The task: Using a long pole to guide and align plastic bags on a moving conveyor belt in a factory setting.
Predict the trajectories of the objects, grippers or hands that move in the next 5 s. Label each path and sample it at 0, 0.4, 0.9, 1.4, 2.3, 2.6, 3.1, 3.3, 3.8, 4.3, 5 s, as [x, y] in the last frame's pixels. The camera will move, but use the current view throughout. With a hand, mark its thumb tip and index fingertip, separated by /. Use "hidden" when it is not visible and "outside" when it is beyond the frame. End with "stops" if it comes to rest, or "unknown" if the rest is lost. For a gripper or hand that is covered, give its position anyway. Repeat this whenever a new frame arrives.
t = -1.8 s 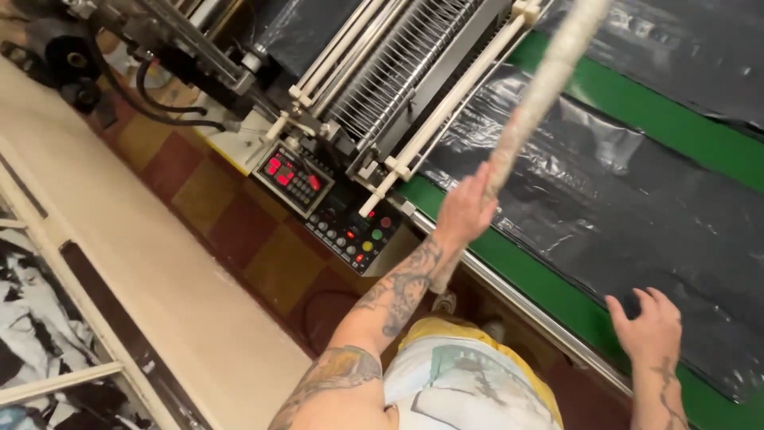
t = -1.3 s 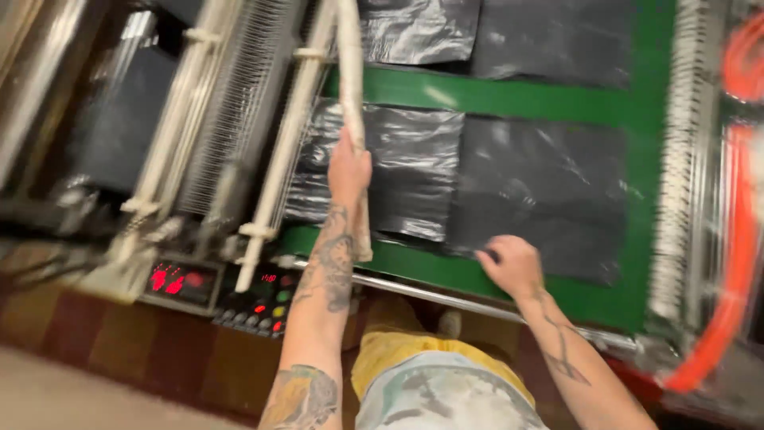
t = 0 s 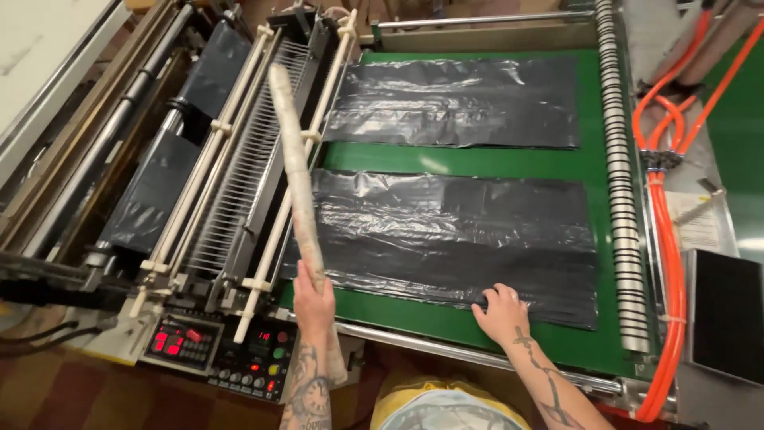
long white wrapped pole: [306, 225] [346, 196] [501, 230] [343, 233] [320, 232] [326, 247] [318, 239] [319, 241] [327, 244] [346, 195] [464, 218]
left hand: [328, 280]/[301, 260] [359, 220]/[347, 203] [488, 258]/[495, 229] [352, 301]/[334, 277] [339, 291]/[311, 271] [343, 299]/[316, 278] [341, 300]/[313, 281] [341, 300]/[313, 280] [343, 297]/[318, 277] [358, 224]/[337, 202] [460, 246]/[453, 213]
right hand: [475, 306]/[486, 295] [463, 308]/[472, 319] [460, 319]/[471, 326] [468, 307]/[481, 296] [467, 302]/[476, 293] [481, 297]/[475, 289] [492, 298]/[486, 301] [491, 301]/[484, 300] [477, 302]/[470, 305] [451, 309]/[455, 298] [472, 305]/[476, 292]

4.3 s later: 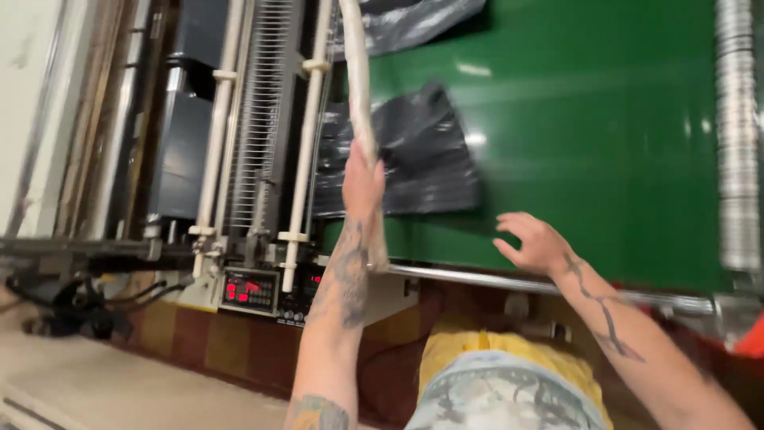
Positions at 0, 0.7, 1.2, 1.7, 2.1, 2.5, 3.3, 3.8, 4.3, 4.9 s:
long white wrapped pole: [363, 131] [500, 136] [366, 183] [357, 199] [312, 144] [479, 108] [428, 91] [302, 137] [562, 72] [411, 180]
left hand: [381, 163]/[355, 141] [497, 172]/[486, 133] [389, 258]/[362, 237] [381, 252]/[354, 231] [340, 188]/[312, 170] [496, 114]/[475, 87] [427, 143]/[408, 113] [327, 187]/[297, 166] [557, 115]/[561, 78] [410, 242]/[393, 214]
right hand: [495, 241]/[499, 229] [519, 234]/[524, 219] [520, 232]/[535, 218] [522, 234]/[535, 220] [522, 232]/[532, 221] [506, 245]/[522, 252] [528, 231]/[544, 227] [531, 233]/[546, 224] [513, 253]/[523, 256] [530, 217]/[555, 196]

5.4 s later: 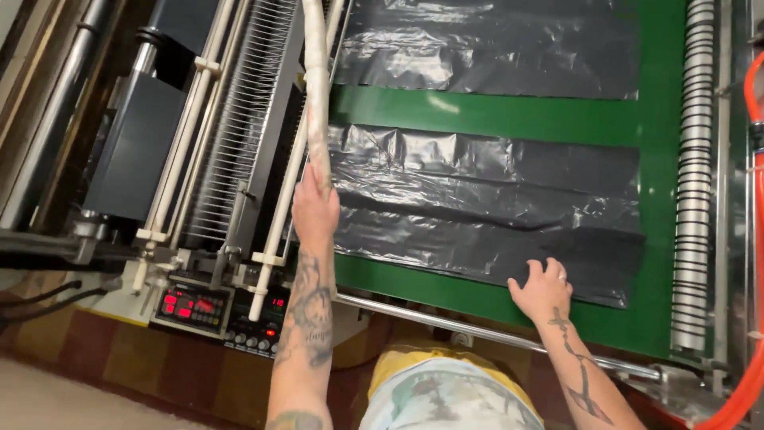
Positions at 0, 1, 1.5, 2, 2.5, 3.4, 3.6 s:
long white wrapped pole: [319, 149] [481, 231] [330, 189] [421, 148] [490, 206] [331, 178] [384, 151]
left hand: [335, 192]/[309, 166] [469, 278]/[464, 240] [356, 245]/[328, 224] [431, 175]/[415, 152] [485, 247]/[476, 212] [349, 228]/[324, 203] [400, 181]/[376, 158]
right hand: [512, 282]/[532, 264] [515, 320]/[526, 308] [504, 278]/[516, 260] [512, 274]/[518, 285] [511, 281]/[514, 279] [503, 301]/[512, 278] [508, 300]/[512, 291]

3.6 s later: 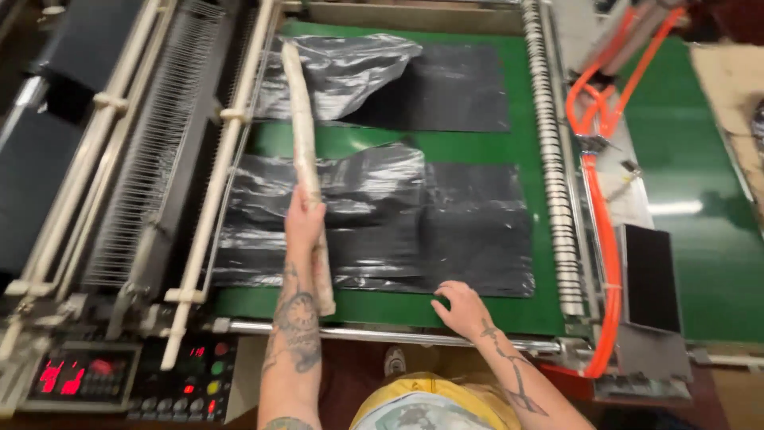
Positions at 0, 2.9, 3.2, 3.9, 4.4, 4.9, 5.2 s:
long white wrapped pole: [307, 177] hidden hidden [429, 170] [304, 204] [229, 188] [343, 153]

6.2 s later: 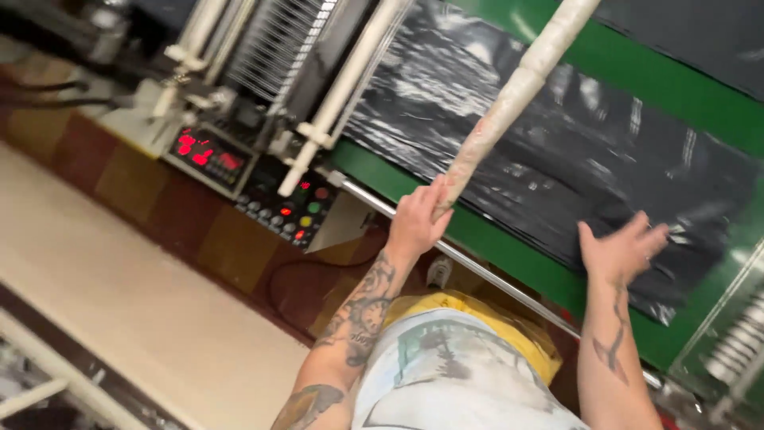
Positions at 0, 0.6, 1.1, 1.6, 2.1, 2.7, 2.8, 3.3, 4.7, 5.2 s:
long white wrapped pole: [483, 137] [527, 63] [637, 166] [453, 137] [423, 69] [449, 109] [447, 97] [431, 94] [639, 106] [537, 160]
left hand: [449, 212]/[442, 177] [533, 89]/[521, 48] [620, 197]/[628, 156] [433, 203]/[423, 166] [429, 117]/[409, 81] [415, 203]/[402, 171] [411, 204]/[396, 173] [408, 204]/[388, 173] [609, 149]/[612, 110] [476, 213]/[486, 175]
right hand: [583, 227]/[640, 217] [547, 220]/[546, 197] [580, 263]/[604, 253] [558, 262]/[582, 251] [530, 252]/[543, 238] [513, 295]/[535, 294] [511, 295]/[535, 295] [512, 295]/[536, 297] [585, 196]/[622, 202] [658, 254]/[704, 271]

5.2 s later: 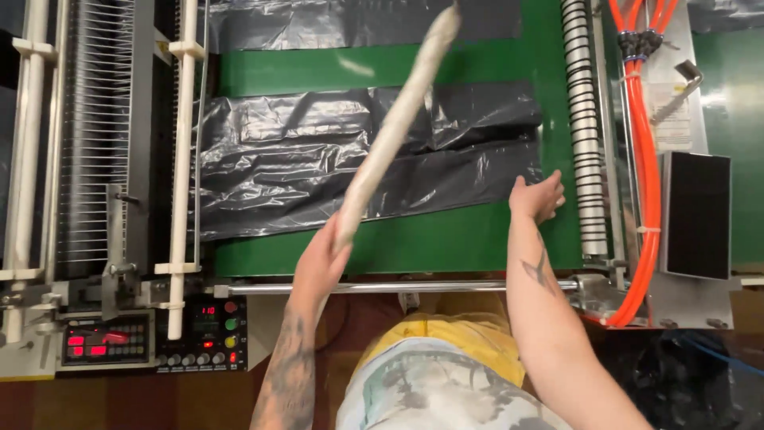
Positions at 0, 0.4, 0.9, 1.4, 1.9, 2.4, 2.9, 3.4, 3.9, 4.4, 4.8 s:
long white wrapped pole: [368, 179] [301, 180] [275, 191] [221, 123] [446, 99] [326, 206] [220, 172] [373, 80] [374, 161] [241, 179] [226, 125]
black plastic bag: [370, 161] [375, 158] [393, 164] [393, 164] hidden hidden hidden hidden hidden hidden hidden
left hand: [350, 249]/[339, 213] [310, 277]/[284, 253] [296, 267]/[267, 244] [251, 184]/[218, 157] [448, 128]/[431, 103] [327, 265]/[313, 241] [257, 221]/[218, 206] [391, 123]/[367, 99] [370, 221]/[352, 189] [275, 242]/[239, 224] [259, 173]/[223, 151]
right hand: [523, 182]/[559, 175] [525, 207]/[548, 191] [423, 232]/[432, 212] [421, 231]/[428, 217] [469, 187]/[483, 170] [432, 225]/[442, 208] [431, 228]/[441, 209] [390, 220]/[393, 193] [456, 218]/[463, 206] [448, 223]/[457, 210] [441, 236]/[444, 221]

